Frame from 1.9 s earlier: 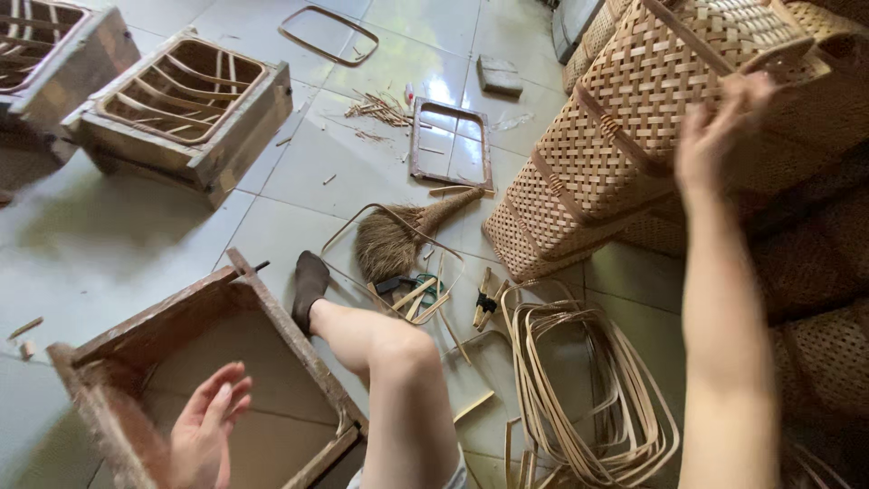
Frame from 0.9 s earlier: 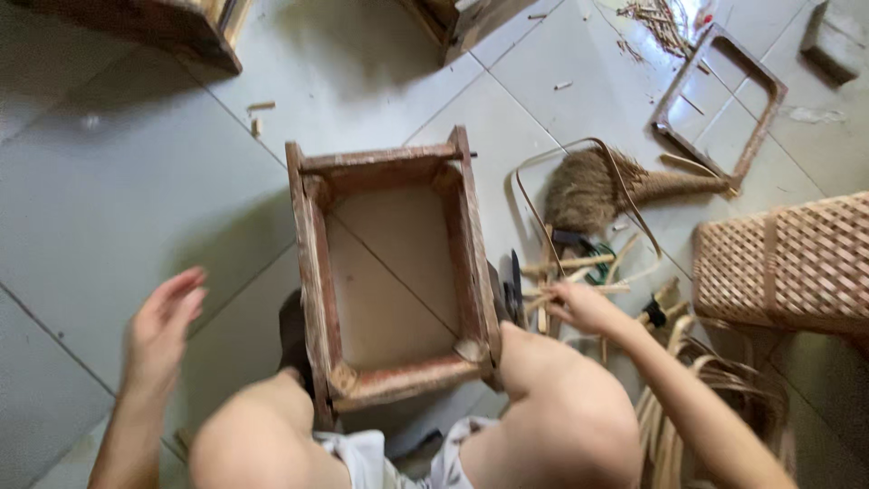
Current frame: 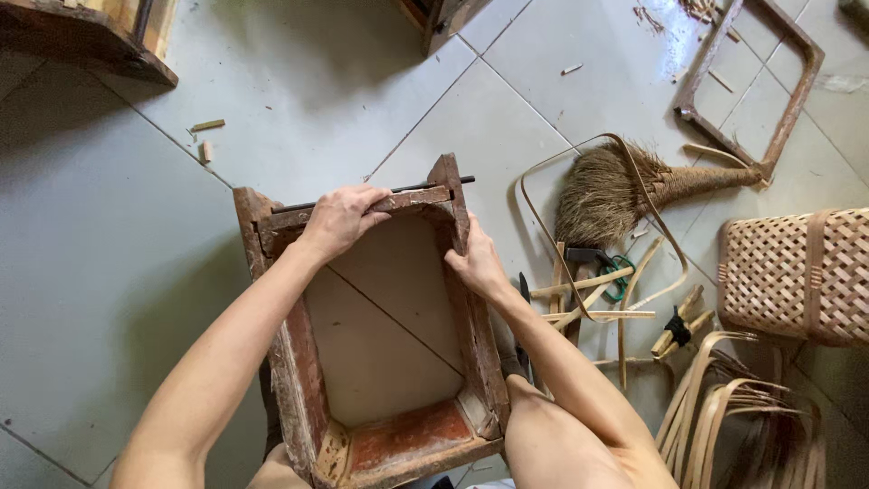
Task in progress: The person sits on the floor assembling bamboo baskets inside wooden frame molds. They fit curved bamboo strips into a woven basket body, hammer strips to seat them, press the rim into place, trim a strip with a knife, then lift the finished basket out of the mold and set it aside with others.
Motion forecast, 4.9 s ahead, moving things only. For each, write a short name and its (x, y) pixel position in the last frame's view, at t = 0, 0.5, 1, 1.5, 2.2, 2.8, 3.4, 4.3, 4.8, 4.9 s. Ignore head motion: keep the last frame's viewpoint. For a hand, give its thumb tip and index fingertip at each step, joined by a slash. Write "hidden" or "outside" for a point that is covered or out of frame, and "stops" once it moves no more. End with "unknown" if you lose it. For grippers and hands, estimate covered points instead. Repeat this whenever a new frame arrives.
reddish-brown wooden frame mold with metal rod: (376, 333) (376, 334) (376, 336) (379, 333) (378, 337) (385, 326) (381, 329) (383, 302) (389, 292) (387, 291)
left hand: (386, 215)/(386, 191) (384, 220)/(383, 196) (387, 223)/(380, 199) (303, 184)/(288, 144) (229, 190)/(235, 188) (279, 204)/(273, 216) (229, 381)/(204, 369) (311, 338)/(288, 338) stops
right hand: (452, 252)/(463, 208) (447, 252)/(460, 207) (448, 248)/(459, 201) (448, 245)/(459, 202) (445, 242)/(457, 202) (486, 162)/(456, 161) (530, 319)/(519, 322) (463, 281)/(453, 277) (454, 282)/(445, 269) (454, 281)/(445, 266)

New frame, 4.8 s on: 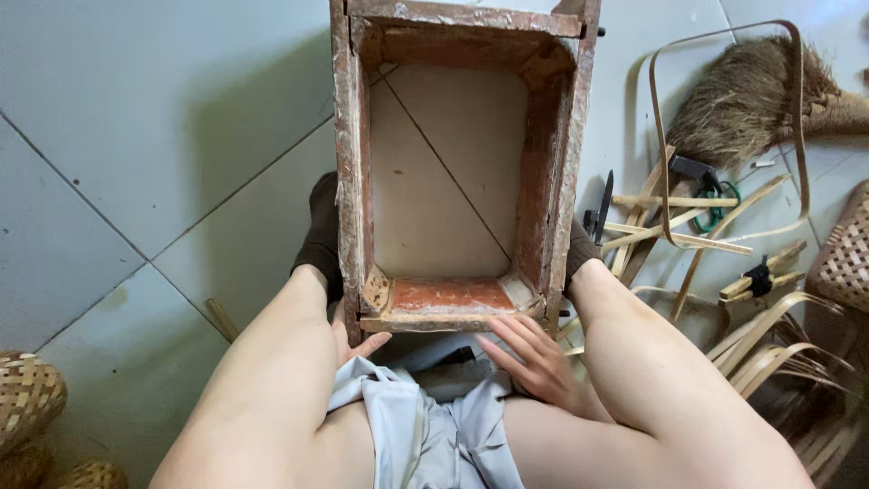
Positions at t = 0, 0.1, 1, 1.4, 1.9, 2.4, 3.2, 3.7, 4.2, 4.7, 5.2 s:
reddish-brown wooden frame mold with metal rod: (455, 170) (453, 168) (454, 167) (449, 172) (434, 176) (416, 199) (421, 211) (430, 206) (440, 203) stops
left hand: (364, 200)/(341, 196) (364, 197)/(341, 193) (367, 198)/(345, 194) (366, 201)/(345, 197) (364, 234)/(347, 227) (280, 35)/(262, 21) (476, 82)/(484, 53) outside (321, 11)/(346, 40) outside/(350, 35) outside/(360, 41)
right hand: (526, 178)/(519, 162) (527, 176)/(520, 158) (445, 325)/(415, 308) (535, 188)/(531, 159) (530, 196)/(524, 177) (590, 109)/(587, 91) (534, 122)/(571, 52) (562, 73)/(554, 51) (570, 75)/(559, 55) (581, 66)/(563, 43) (584, 73)/(557, 59)

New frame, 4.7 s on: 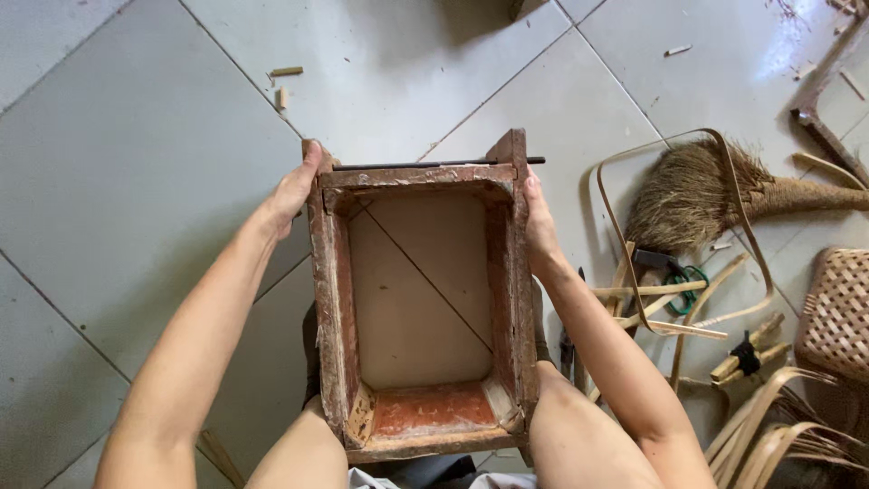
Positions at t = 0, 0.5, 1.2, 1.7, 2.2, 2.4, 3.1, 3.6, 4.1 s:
reddish-brown wooden frame mold with metal rod: (424, 302) (425, 302) (422, 304) (396, 313) (371, 314) (368, 314) (374, 309) (414, 293) (421, 266)
left hand: (310, 148)/(332, 165) (317, 146)/(341, 170) (353, 201)/(336, 170) (313, 179)/(307, 184) (290, 175)/(296, 181) (286, 176)/(291, 183) (292, 176)/(295, 181) (334, 158)/(335, 168) (339, 151)/(340, 165)
right hand: (532, 180)/(515, 160) (537, 182)/(514, 170) (532, 181)/(513, 170) (564, 170)/(534, 152) (535, 174)/(520, 162) (532, 172)/(512, 164) (526, 175)/(515, 164) (539, 147)/(518, 137) (541, 145)/(520, 139)

